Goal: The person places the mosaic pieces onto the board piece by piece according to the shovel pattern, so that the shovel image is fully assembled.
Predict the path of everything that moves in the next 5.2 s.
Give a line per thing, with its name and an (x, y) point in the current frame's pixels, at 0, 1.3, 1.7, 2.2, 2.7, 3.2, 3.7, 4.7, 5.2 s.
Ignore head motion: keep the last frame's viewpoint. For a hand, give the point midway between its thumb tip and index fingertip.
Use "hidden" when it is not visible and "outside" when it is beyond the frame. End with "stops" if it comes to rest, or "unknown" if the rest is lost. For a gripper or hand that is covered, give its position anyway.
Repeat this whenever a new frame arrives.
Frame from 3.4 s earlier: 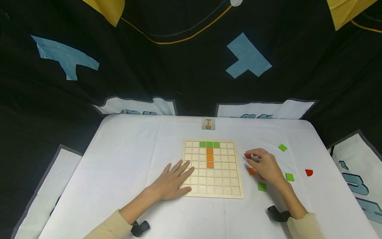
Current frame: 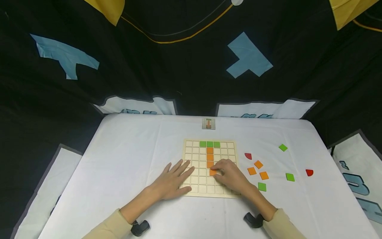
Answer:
orange square tile: (258, 165) (258, 165) (258, 165) (258, 165) (258, 165) (258, 164) (258, 163) (230, 168) (221, 172)
right hand: (207, 171) (208, 170) (225, 165) (252, 163) (256, 167) (253, 165) (254, 165) (226, 168) (217, 172)

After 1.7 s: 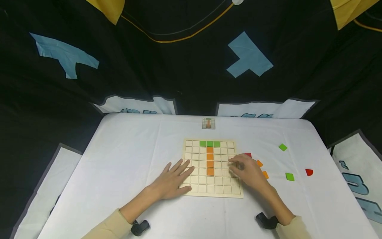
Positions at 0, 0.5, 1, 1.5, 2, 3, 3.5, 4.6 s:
orange square tile: (260, 163) (260, 163) (260, 163) (258, 163) (258, 163) (230, 168) (221, 172) (218, 172)
right hand: (225, 164) (252, 163) (256, 166) (253, 165) (254, 164) (226, 168) (217, 171) (222, 170)

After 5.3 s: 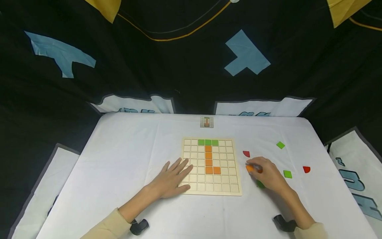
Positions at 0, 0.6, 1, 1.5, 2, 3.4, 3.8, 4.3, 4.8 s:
orange square tile: (250, 168) (250, 168) (246, 166) (229, 163) (210, 168) (201, 170) stops
right hand: (243, 167) (243, 168) (240, 166) (223, 163) (204, 167) (195, 170) (195, 169) (199, 168) (226, 164)

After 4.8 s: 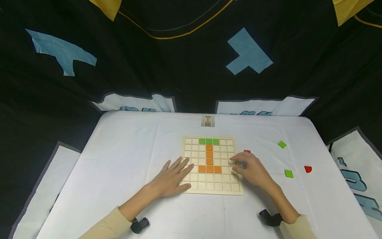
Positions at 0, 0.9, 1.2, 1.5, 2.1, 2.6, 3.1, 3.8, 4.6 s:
orange square tile: (263, 172) (263, 172) (263, 173) (262, 172) (261, 170) (248, 167) (222, 172) (212, 177) (210, 177)
right hand: (227, 164) (258, 171) (258, 171) (258, 171) (256, 170) (244, 168) (218, 172) (209, 176) (206, 177)

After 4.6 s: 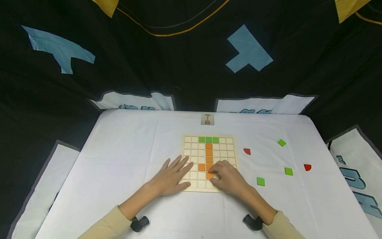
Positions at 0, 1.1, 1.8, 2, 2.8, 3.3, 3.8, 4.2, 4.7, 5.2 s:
green square tile: (260, 181) (260, 181) (260, 181) (260, 181) (259, 180) (257, 178) (235, 173) (217, 173) (207, 174) (203, 175)
right hand: (206, 175) (220, 171) (251, 174) (255, 177) (254, 180) (251, 178) (230, 173) (212, 173) (202, 175) (200, 174)

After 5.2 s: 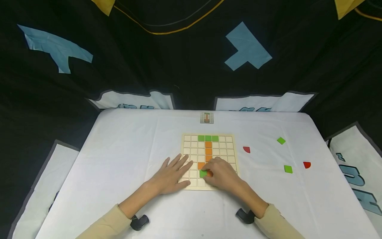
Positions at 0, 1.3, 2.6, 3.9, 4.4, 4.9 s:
green square tile: (288, 169) (288, 169) (288, 170) (233, 170) (221, 174) (217, 174)
right hand: (199, 173) (208, 170) (281, 171) (227, 169) (215, 173) (211, 174)

